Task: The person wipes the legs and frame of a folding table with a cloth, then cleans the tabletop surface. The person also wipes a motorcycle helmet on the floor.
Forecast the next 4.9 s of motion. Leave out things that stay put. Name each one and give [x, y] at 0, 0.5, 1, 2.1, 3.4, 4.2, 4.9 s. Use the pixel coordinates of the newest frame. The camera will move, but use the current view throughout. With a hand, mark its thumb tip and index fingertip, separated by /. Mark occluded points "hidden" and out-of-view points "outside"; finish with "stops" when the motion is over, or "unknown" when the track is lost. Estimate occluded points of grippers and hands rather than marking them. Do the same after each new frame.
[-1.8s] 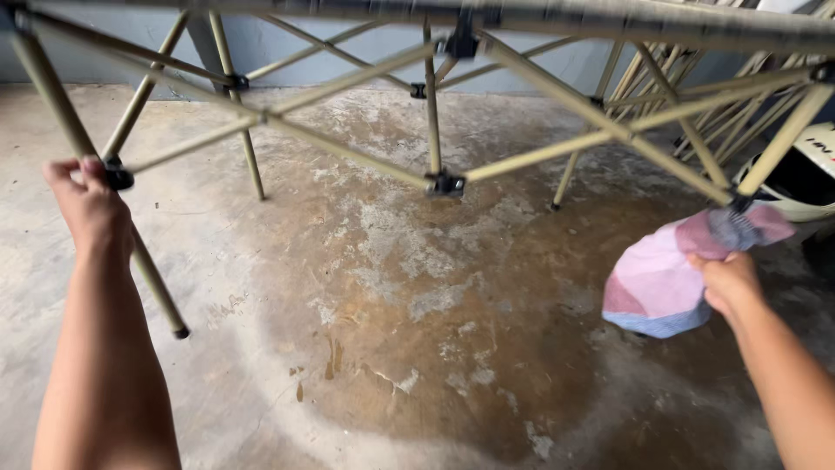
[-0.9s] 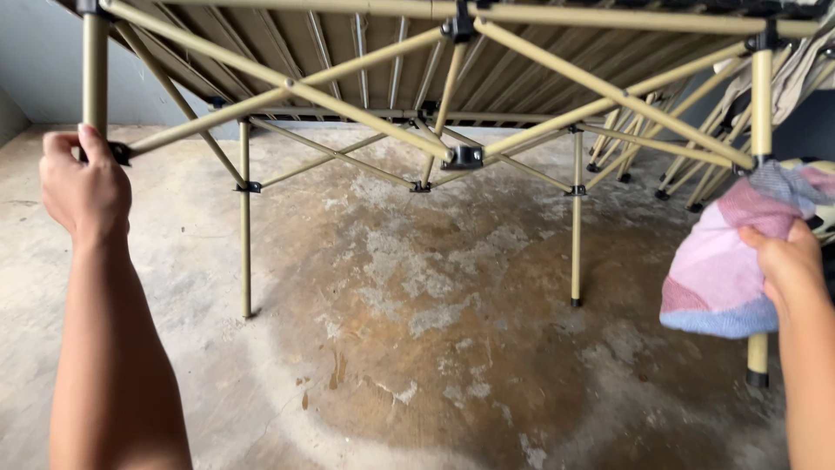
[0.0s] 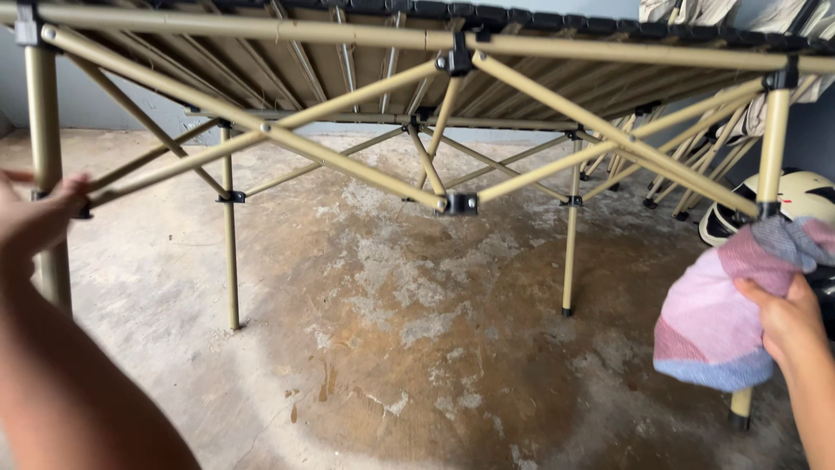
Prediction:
khaki folding table: [424, 124] [429, 118] [422, 116] [409, 112] stops
pink and blue cloth: [728, 307] [724, 318] [718, 274] [663, 191] [642, 177] [652, 146] [466, 47]
left hand: [79, 169]/[26, 171] [391, 35]/outside [384, 17]/outside [379, 35]/[397, 4] [375, 40]/outside [379, 45]/[403, 13] [381, 51]/[401, 15]
right hand: [738, 280]/[756, 251] [735, 294]/[753, 274] [723, 247]/[739, 229] [659, 167]/[673, 152] [639, 168]/[652, 160] [657, 127]/[691, 102] [458, 37]/outside

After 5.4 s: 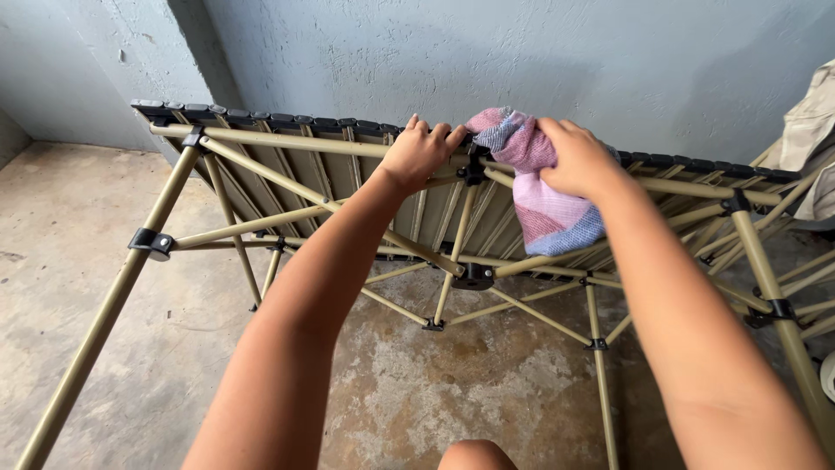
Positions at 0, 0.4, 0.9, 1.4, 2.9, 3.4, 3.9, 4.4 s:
pink and blue cloth: [538, 185] [544, 191] [567, 180] [531, 295] [524, 316] [470, 256] [446, 312] [437, 337]
right hand: [539, 176]/[538, 121] [523, 199]/[531, 129] [585, 182]/[596, 139] [567, 309]/[569, 264] [552, 293]/[584, 290] [458, 233]/[498, 213] [470, 285]/[491, 274] [449, 309]/[465, 297]

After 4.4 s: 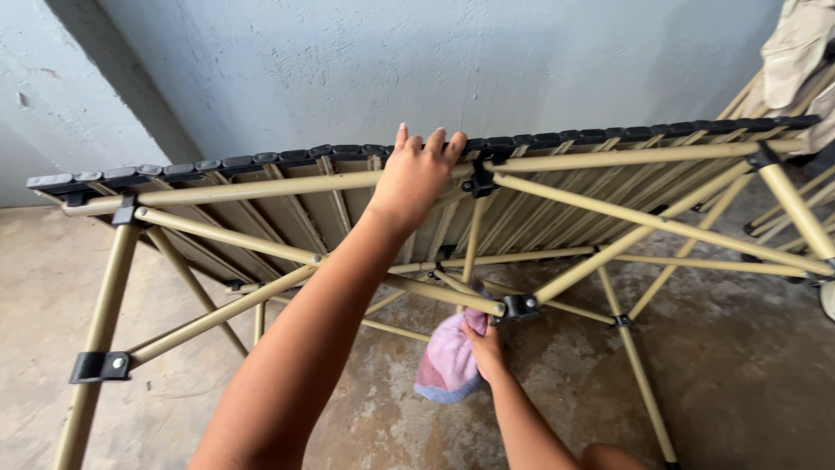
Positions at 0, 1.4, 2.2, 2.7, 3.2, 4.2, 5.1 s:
khaki folding table: [463, 261] [459, 273] [450, 284] [462, 280] [473, 281] [483, 266] [484, 263]
pink and blue cloth: [453, 355] [399, 320] [300, 321] [485, 359] [477, 290] [552, 274] [570, 314]
left hand: [422, 180]/[457, 129] [421, 185]/[457, 133] [446, 169]/[462, 134] [436, 181]/[465, 136] [421, 187]/[460, 138] [425, 173]/[466, 131] [421, 174]/[457, 133]
right hand: [461, 322]/[474, 305] [408, 315]/[429, 297] [334, 326]/[336, 304] [476, 341]/[470, 310] [462, 287]/[471, 262] [552, 265]/[577, 257] [576, 316]/[591, 292]

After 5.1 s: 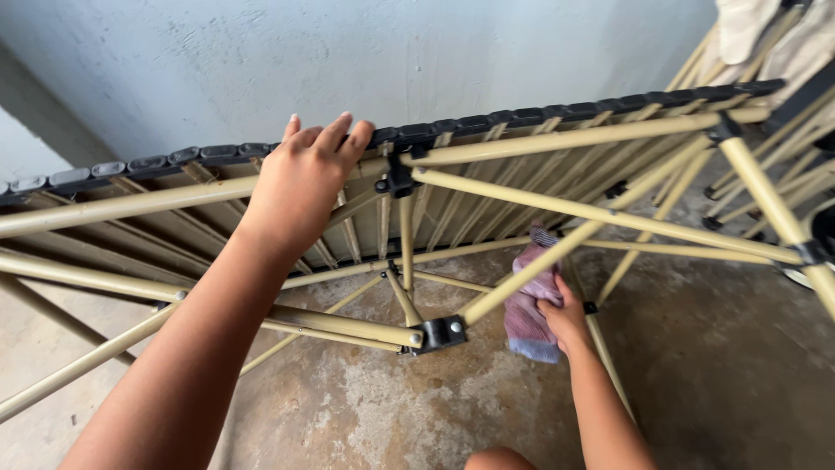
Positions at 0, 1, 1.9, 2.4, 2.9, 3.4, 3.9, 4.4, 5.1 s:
khaki folding table: [407, 268] [404, 284] [405, 285] [393, 285] [363, 178] [315, 160] [302, 188] [297, 169] [268, 197]
pink and blue cloth: [532, 300] [649, 185] [828, 341] [834, 353] [775, 310] [697, 342] [667, 355] [670, 333] [503, 336]
left hand: [325, 170]/[360, 119] [322, 194]/[358, 141] [321, 202]/[359, 142] [302, 190]/[347, 136] [222, 101]/[284, 44] [198, 95]/[199, 100] [125, 254]/[136, 235] [147, 202]/[147, 195] [156, 254]/[162, 196]
right hand: [539, 302]/[554, 275] [656, 199]/[691, 131] [821, 318]/[829, 296] [825, 330]/outside [776, 294]/[831, 279] [700, 336]/[752, 338] [657, 351]/[705, 357] [661, 329]/[718, 338] [469, 321]/[550, 159]

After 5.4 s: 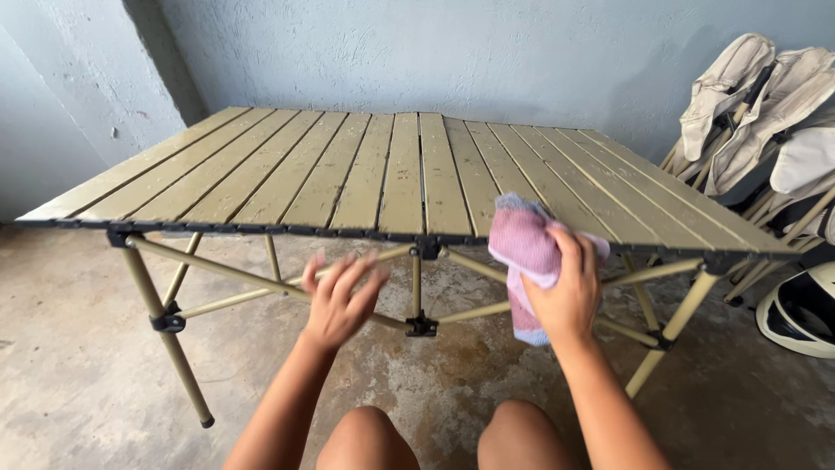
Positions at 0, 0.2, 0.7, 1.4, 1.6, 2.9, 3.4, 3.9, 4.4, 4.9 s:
khaki folding table: [415, 215] [420, 233] [407, 252] [396, 191] [394, 187] [494, 222] stops
pink and blue cloth: [532, 261] [537, 299] [538, 342] [508, 255] [506, 247] outside outside outside outside outside
left hand: [381, 272]/[384, 263] [362, 318]/[344, 299] [372, 342]/[364, 339] [393, 271]/[386, 266] [393, 267]/[387, 261] [690, 367]/[693, 339] outside outside outside outside
right hand: [522, 266]/[553, 227] [533, 309]/[563, 286] [530, 350]/[562, 340] [505, 265]/[527, 240] [504, 257]/[526, 234] outside outside outside outside outside

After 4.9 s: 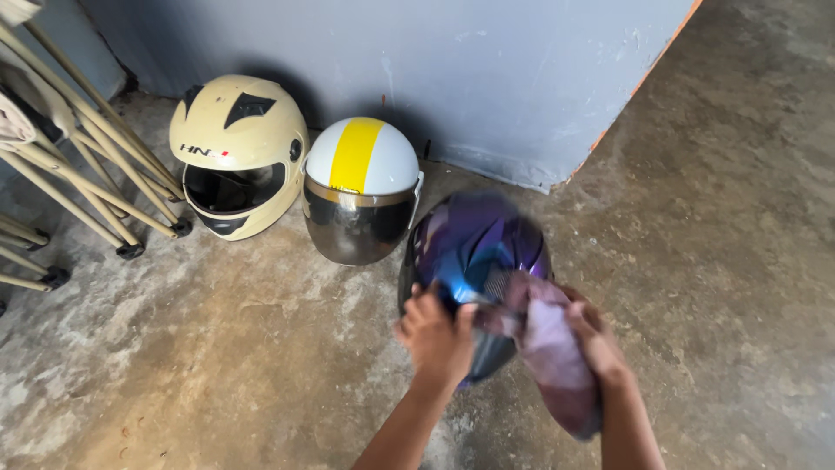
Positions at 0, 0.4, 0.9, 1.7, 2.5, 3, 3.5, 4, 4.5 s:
pink and blue cloth: [555, 346] [551, 338] [462, 382] outside outside outside outside outside outside
purple-blue motorcycle helmet: [476, 281] [473, 292] [371, 351] outside outside outside outside outside outside
left hand: [463, 302]/[424, 283] [406, 262]/[395, 246] [283, 344]/[279, 322] outside outside outside outside outside outside
right hand: [573, 298]/[562, 280] [574, 304]/[541, 307] [476, 326]/[444, 333] outside outside outside outside outside outside

